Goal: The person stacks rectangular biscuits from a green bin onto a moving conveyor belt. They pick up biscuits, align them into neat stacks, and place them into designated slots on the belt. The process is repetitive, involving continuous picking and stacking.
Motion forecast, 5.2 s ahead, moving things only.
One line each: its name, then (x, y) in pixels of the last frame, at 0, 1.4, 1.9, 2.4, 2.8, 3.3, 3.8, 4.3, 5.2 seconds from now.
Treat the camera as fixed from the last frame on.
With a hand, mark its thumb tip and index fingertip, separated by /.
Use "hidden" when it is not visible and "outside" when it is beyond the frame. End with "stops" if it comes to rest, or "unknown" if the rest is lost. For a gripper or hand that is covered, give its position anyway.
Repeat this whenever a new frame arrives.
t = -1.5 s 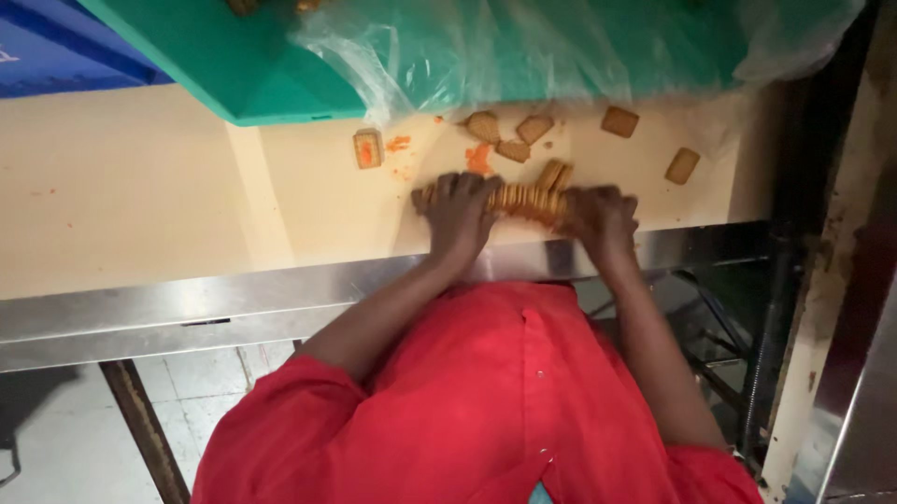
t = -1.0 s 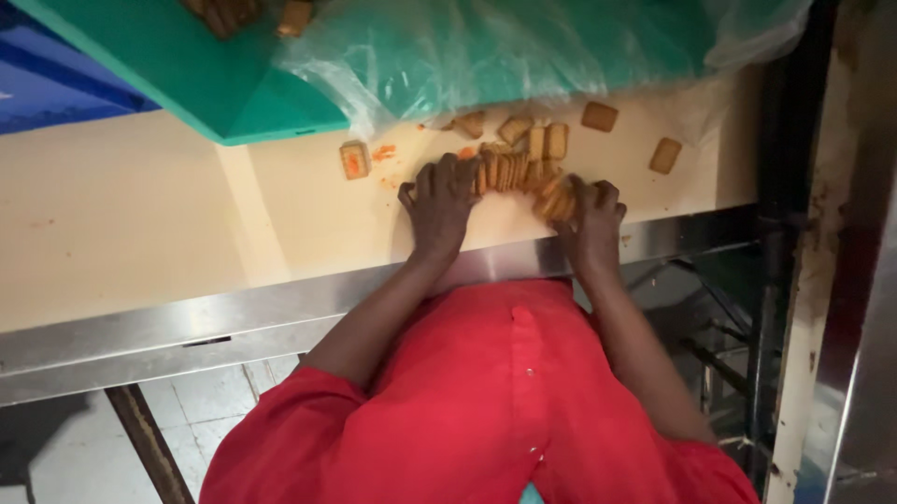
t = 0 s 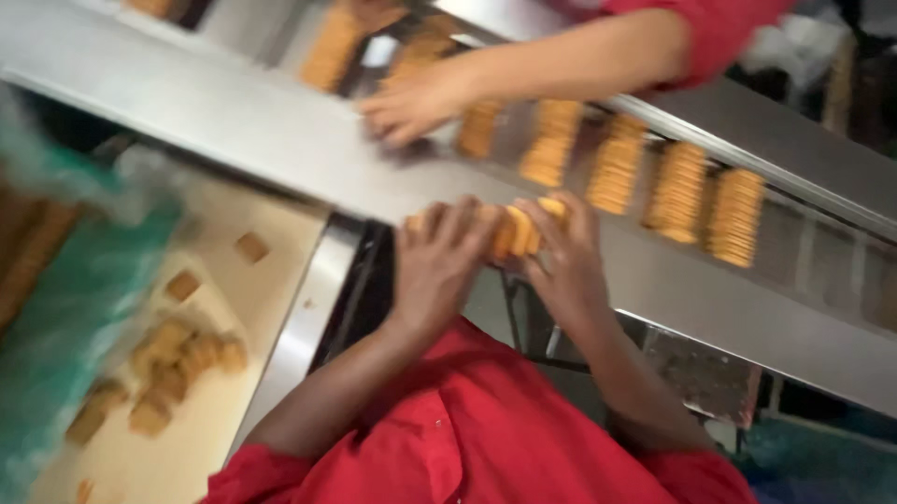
stack of rectangular biscuits: (502, 228) (639, 172) (568, 152) hidden hidden hidden hidden hidden hidden
stack of rectangular biscuits: (175, 367) (175, 367) (175, 367) (175, 367) (188, 380) (207, 392) (175, 431) (188, 409) (283, 5)
left hand: (477, 256)/(492, 211) (649, 223)/(630, 177) (557, 269)/(558, 236) (232, 441)/(193, 441) (195, 422)/(139, 430) (199, 414)/(171, 391) (203, 417)/(156, 415) (201, 420)/(146, 413) (264, 59)/outside
right hand: (528, 259)/(523, 203) (695, 156)/(645, 121) (607, 120)/(575, 92) (326, 258)/(308, 252) (249, 379)/(231, 347) (227, 395)/(184, 376) (171, 375)/(148, 340) (216, 414)/(167, 392) (303, 49)/outside

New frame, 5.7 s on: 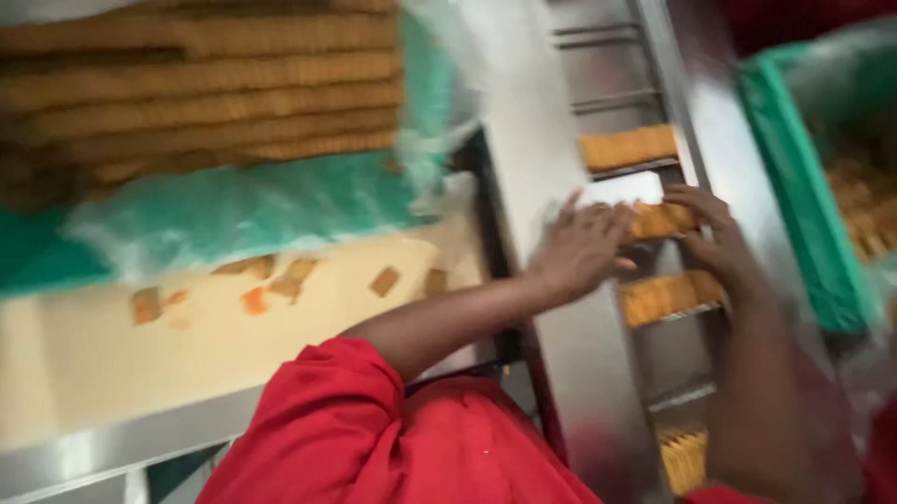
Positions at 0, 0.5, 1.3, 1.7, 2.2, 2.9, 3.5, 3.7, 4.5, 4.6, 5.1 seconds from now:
stack of rectangular biscuits: hidden hidden (265, 34) (518, 105) (610, 15) (614, 23) hidden hidden hidden hidden hidden
small bunch of biscuits: hidden hidden hidden hidden hidden hidden (335, 148) (207, 158) (385, 288) (383, 300) (384, 302)
stack of rectangular biscuits: hidden hidden hidden hidden hidden hidden hidden hidden (353, 46) (353, 27) (331, 72)
left hand: (627, 266)/(626, 211) (225, 174)/(225, 156) (230, 45)/outside (453, 136)/(476, 85) (591, 15)/outside outside (329, 161)/(335, 153) (204, 167)/(194, 152) (388, 50)/(373, 4) (403, 38)/outside (379, 118)/(365, 72)
right hand: (681, 233)/(669, 195) (353, 124)/(341, 96) (302, 60)/(286, 6) (531, 139)/(543, 89) (630, 20)/outside outside (346, 125)/(343, 80) (281, 5)/outside (377, 296)/(385, 264) (378, 308)/(387, 281) (380, 314)/(388, 284)

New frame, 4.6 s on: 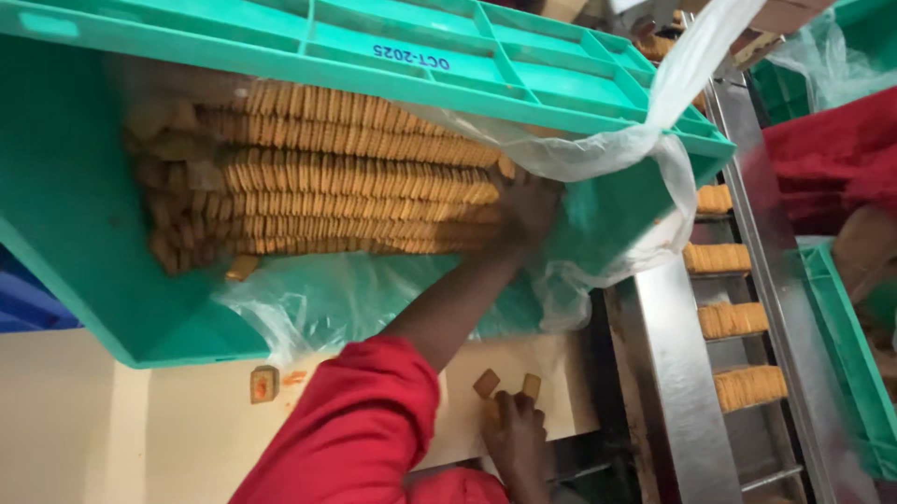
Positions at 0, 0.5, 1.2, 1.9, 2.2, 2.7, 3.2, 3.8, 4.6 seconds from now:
stack of rectangular biscuits: (519, 171) (522, 214) (458, 411) outside outside outside outside hidden hidden
left hand: (560, 188)/(558, 157) (550, 256)/(547, 218) (439, 425)/(449, 392) outside outside outside outside (310, 399)/(321, 388) (296, 222)/(279, 186)
right hand: (489, 420)/(499, 392) (486, 425)/(499, 396) (468, 442)/(476, 406) outside outside outside outside (525, 467)/(511, 458) (367, 230)/(351, 177)

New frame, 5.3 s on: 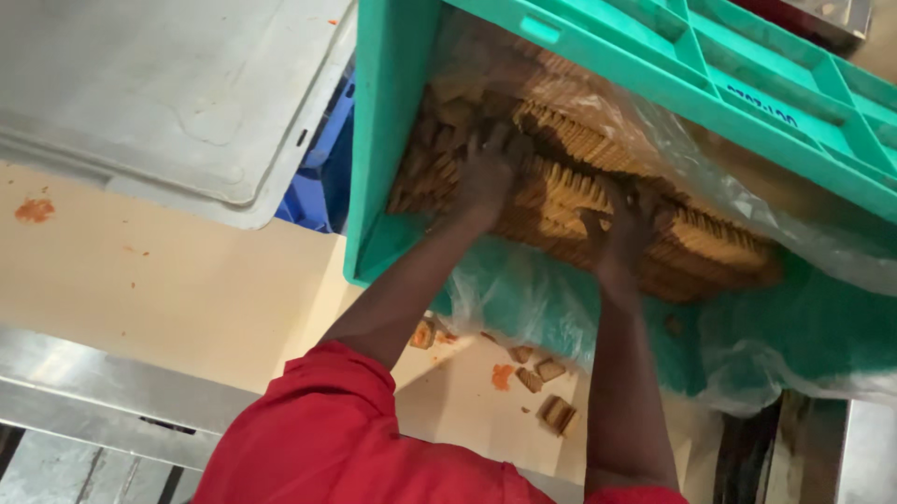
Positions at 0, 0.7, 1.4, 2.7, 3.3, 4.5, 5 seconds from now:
stack of rectangular biscuits: (568, 182) (511, 324) (512, 424) outside outside hidden hidden
single rectangular biscuit: hidden hidden hidden hidden hidden outside (414, 362)
left hand: (502, 170)/(524, 141) (467, 332)/(475, 302) (469, 422)/(485, 389) outside outside outside (422, 393)/(422, 359)
right hand: (584, 213)/(602, 180) (541, 347)/(552, 323) (520, 465)/(553, 429) outside outside outside (515, 440)/(527, 413)

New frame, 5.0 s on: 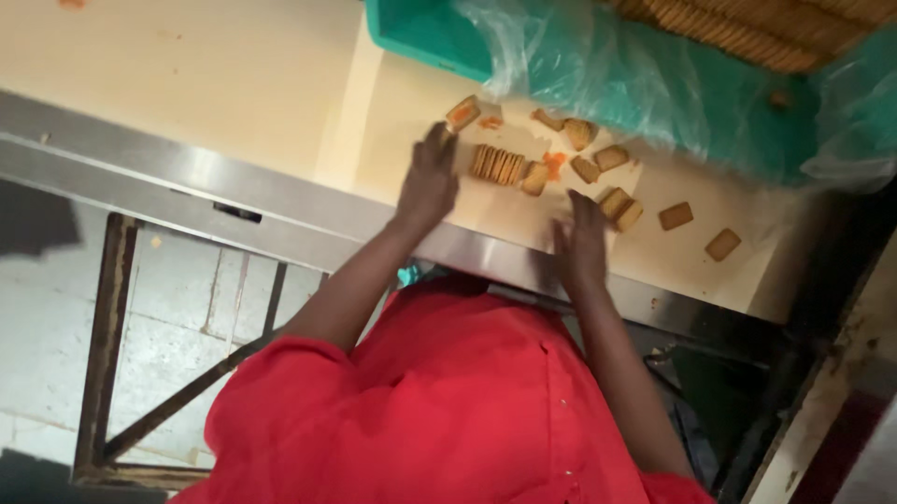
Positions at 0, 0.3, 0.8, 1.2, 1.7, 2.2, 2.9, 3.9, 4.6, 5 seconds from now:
stack of rectangular biscuits: (505, 168) (510, 184) (574, 196) (571, 202) stops
handful of biscuits: hidden hidden hidden hidden hidden hidden outside (580, 13) (641, 244) (643, 252)
left hand: (455, 174)/(453, 132) (523, 197)/(525, 150) (583, 219)/(598, 190) outside outside outside outside (454, 102)/(456, 77) (531, 178)/(561, 147) (533, 194)/(565, 145)
right hand: (558, 224)/(572, 191) (529, 205)/(535, 176) (581, 230)/(611, 201) (600, 207)/(639, 171) outside outside outside outside (635, 246)/(650, 222) (602, 261)/(639, 239)

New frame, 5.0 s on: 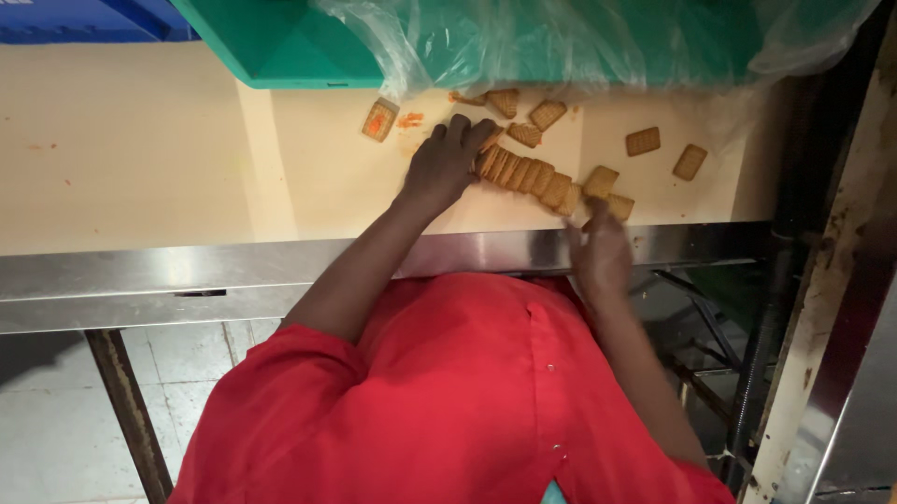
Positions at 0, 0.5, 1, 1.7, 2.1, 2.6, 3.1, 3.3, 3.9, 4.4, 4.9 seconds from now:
stack of rectangular biscuits: (524, 175) (516, 172) (508, 171) (519, 173) (520, 174) (503, 180) (819, 346) outside outside outside hidden
left hand: (474, 180)/(489, 120) (462, 176)/(483, 128) (472, 187)/(488, 137) (471, 185)/(485, 132) (485, 191)/(491, 133) (483, 184)/(488, 158) (745, 326)/(822, 326) (864, 502)/outside (896, 478)/outside (824, 436)/(860, 437) outside
right hand: (567, 226)/(598, 191) (538, 206)/(554, 160) (523, 196)/(539, 150) (556, 208)/(565, 172) (561, 206)/(573, 170) (513, 194)/(522, 170) (764, 362)/(842, 356) outside outside outside (695, 80)/(710, 38)

